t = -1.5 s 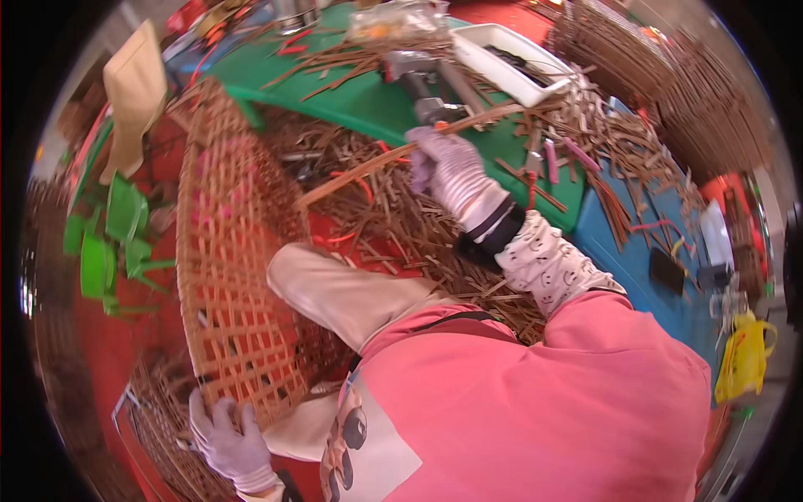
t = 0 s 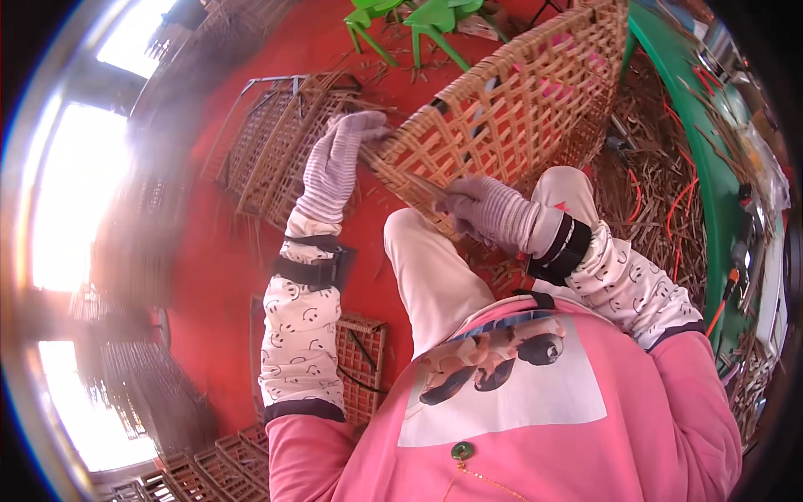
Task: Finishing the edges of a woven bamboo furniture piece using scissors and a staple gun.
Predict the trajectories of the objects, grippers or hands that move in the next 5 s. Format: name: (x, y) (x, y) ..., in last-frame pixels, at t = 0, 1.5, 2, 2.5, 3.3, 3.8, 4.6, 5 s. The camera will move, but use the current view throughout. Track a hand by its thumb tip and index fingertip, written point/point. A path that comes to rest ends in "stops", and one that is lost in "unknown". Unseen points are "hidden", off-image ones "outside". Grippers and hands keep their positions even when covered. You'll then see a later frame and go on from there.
woven bamboo furniture piece: (514, 119) (475, 189) (504, 162) (525, 136) (519, 131) (478, 150) (479, 155) (488, 155)
pointed metal blade with red cord: (433, 192) (444, 241) (447, 218) (531, 203) (472, 167) (441, 183) (456, 186) (511, 116)
left hand: (353, 124)/(375, 120) (414, 185)/(416, 193) (416, 197)/(407, 191) (457, 185)/(419, 156) (399, 157)/(374, 129) (364, 167)/(347, 137) (379, 164)/(357, 151) (436, 154)/(409, 120)
right hand: (452, 206)/(447, 218) (468, 221)/(480, 247) (466, 211)/(480, 235) (532, 221)/(536, 234) (469, 175)/(479, 191) (444, 192)/(455, 213) (468, 192)/(480, 216) (508, 148)/(508, 165)

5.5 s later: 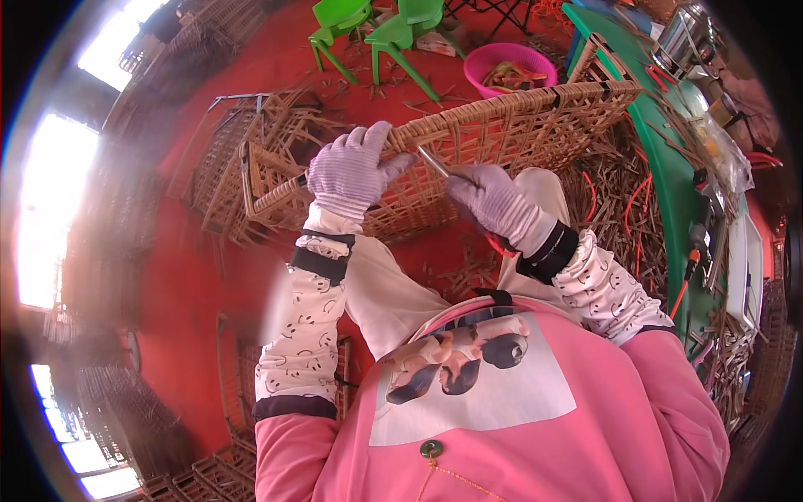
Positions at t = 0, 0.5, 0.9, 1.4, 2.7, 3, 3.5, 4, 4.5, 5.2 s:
woven bamboo furniture piece: (445, 157) (462, 160) (471, 149) (477, 142) (400, 182) (407, 184) (426, 173) (440, 161) (478, 175) (505, 168)
pointed metal blade with red cord: (445, 173) (498, 170) (509, 159) (528, 153) (476, 168) (494, 165) (528, 166) (541, 160) (583, 162) (582, 153)
left hand: (412, 159)/(383, 129) (397, 150)/(371, 132) (450, 144)/(427, 103) (455, 122)/(428, 109) (420, 150)/(392, 130) (416, 146)/(391, 134) (464, 143)/(440, 101) (498, 133)/(480, 110) (490, 183)/(473, 149) (552, 203)/(530, 173)
right hand: (443, 184)/(448, 198) (498, 182)/(500, 198) (510, 168)/(508, 181) (532, 155)/(539, 164) (477, 178)/(481, 197) (498, 175)/(505, 196) (533, 174)/(537, 196) (542, 168)/(536, 184) (577, 150)/(563, 167) (569, 146)/(561, 157)

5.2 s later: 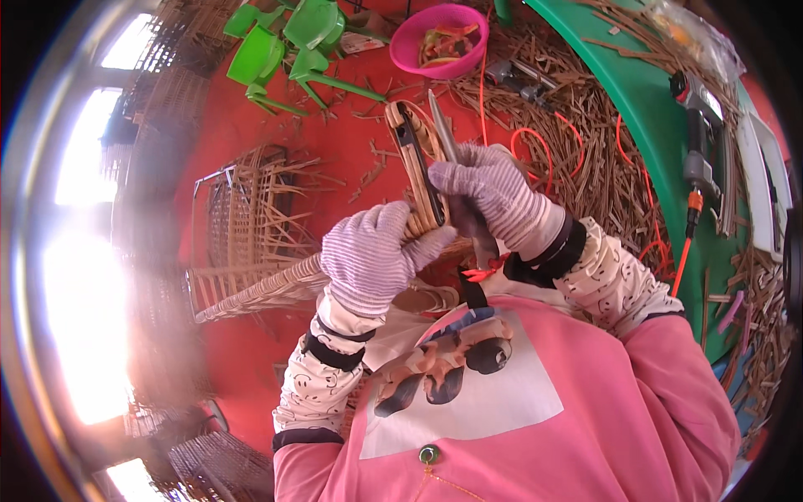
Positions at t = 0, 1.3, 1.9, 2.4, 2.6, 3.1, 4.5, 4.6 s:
woven bamboo furniture piece: (364, 238) (329, 241) (310, 274) (302, 270) (291, 265) (273, 261) (283, 255) (282, 257)
pointed metal blade with red cord: (455, 163) (435, 255) (404, 280) (349, 323) (313, 313) (307, 297) (299, 296) (300, 296)
left hand: (445, 235)/(406, 217) (279, 152)/(254, 133) (316, 301)/(281, 277) (279, 298)/(260, 269) (265, 292)/(252, 264) (274, 307)/(275, 295) (346, 325)/(297, 305) (350, 324)/(297, 307)
right hand: (429, 169)/(431, 183) (434, 287)/(428, 249) (391, 328)/(380, 294) (341, 352)/(328, 321) (307, 346)/(312, 337) (315, 344)/(331, 333) (303, 316)/(315, 322) (302, 315)/(315, 320)

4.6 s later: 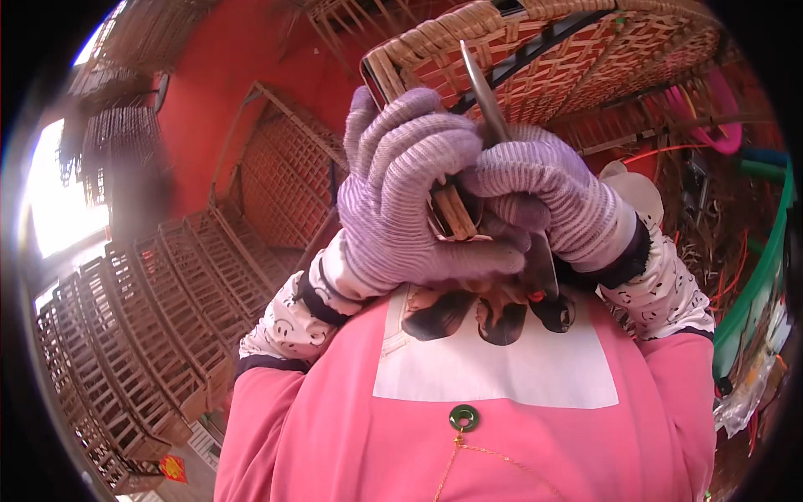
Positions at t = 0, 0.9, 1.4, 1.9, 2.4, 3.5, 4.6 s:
woven bamboo furniture piece: (552, 75) (529, 47) (468, 22) (570, 50) (554, 57) (531, 33) (513, 78)
pointed metal blade with red cord: (504, 144) (524, 141) (644, 151) (547, 134) (532, 136) (659, 186) (552, 237)
thin bamboo binding strip: hidden hidden hidden (496, 149) (521, 111) (566, 235) (510, 166)
left hand: (497, 240)/(464, 137) (510, 262)/(496, 234) (450, 186)/(418, 170) (485, 243)/(468, 190) (452, 199)/(458, 124) (500, 239)/(469, 190) (472, 209)/(421, 124)
right hand: (479, 173)/(478, 192) (493, 184)/(475, 183) (599, 180)/(597, 187) (520, 170)/(501, 160) (512, 145)/(484, 165) (553, 219)/(547, 252) (572, 186)/(544, 168)

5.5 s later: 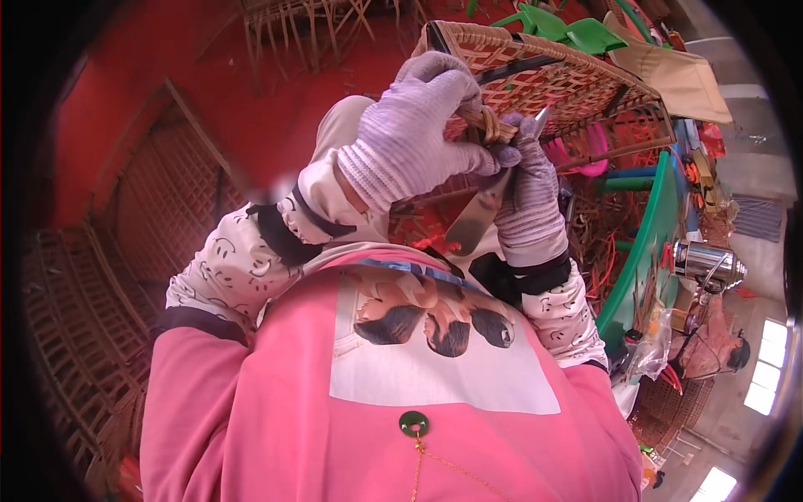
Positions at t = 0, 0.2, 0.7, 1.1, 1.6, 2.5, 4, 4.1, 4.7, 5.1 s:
woven bamboo furniture piece: (552, 94) (557, 98) (564, 118) (559, 112) (564, 85) (544, 71) (445, 96) (453, 94) (475, 65) (526, 61)
pointed metal blade with red cord: (496, 188) (497, 171) (495, 176) (480, 147) (487, 158) (485, 160) hidden hidden hidden (476, 160)
thin bamboo binding strip: (496, 128) (487, 136) (478, 139) (460, 115) (469, 105) (478, 123) (527, 131) (535, 133) (504, 119) (485, 100)
left hand: (477, 157)/(469, 104) (480, 169)/(477, 133) (462, 168)/(468, 143) (454, 139)/(466, 106) (451, 134)/(463, 102) (465, 139)/(469, 86) (487, 142)/(472, 92) (485, 135)/(473, 81) (481, 135)/(482, 81) (464, 118)/(461, 76)
right hand: (531, 122)/(506, 122) (515, 120)/(500, 127) (503, 136)/(482, 134) (482, 103)/(472, 99) (531, 113)/(511, 115) (522, 107)/(514, 137) (554, 121)/(523, 116) (562, 135)/(536, 125) (542, 110)/(530, 130) (522, 103)/(511, 118)

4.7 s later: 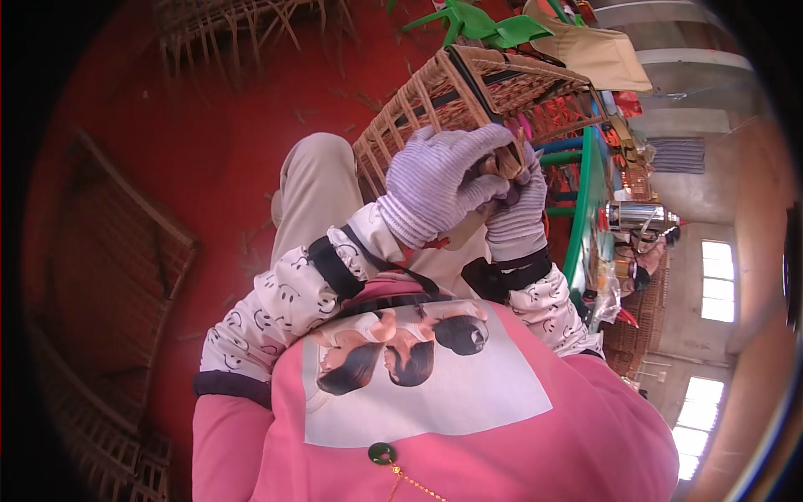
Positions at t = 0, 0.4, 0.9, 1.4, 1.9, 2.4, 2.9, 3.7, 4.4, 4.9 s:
woven bamboo furniture piece: (477, 107) (532, 109) (557, 121) (551, 119) (550, 120) (538, 139) (554, 150) (499, 171) (510, 151) (492, 141)
pointed metal blade with red cord: hidden (477, 199) (505, 193) (493, 203) (499, 206) (539, 207) (529, 221) (496, 250) (556, 243) (548, 204)
thin bamboo binding strip: (508, 163) (493, 147) (490, 150) (485, 157) (484, 175) (537, 186) (513, 196) (515, 189) (530, 178) (524, 150)
left hand: (500, 188)/(504, 137) (481, 170)/(491, 135) (473, 167)/(485, 141) (469, 176)/(480, 127) (484, 187)/(506, 139) (483, 219)/(498, 162) (494, 198)/(495, 164) (512, 179)/(518, 163) (521, 156)/(520, 152) (514, 126)/(514, 124)
right hand: (529, 143)/(524, 167) (513, 140)/(509, 158) (533, 161)/(521, 151) (527, 152)/(520, 161) (522, 165)/(511, 167) (544, 200)/(519, 211) (532, 192)/(501, 190) (513, 196)/(493, 203) (552, 270)/(539, 238) (558, 240)/(550, 214)

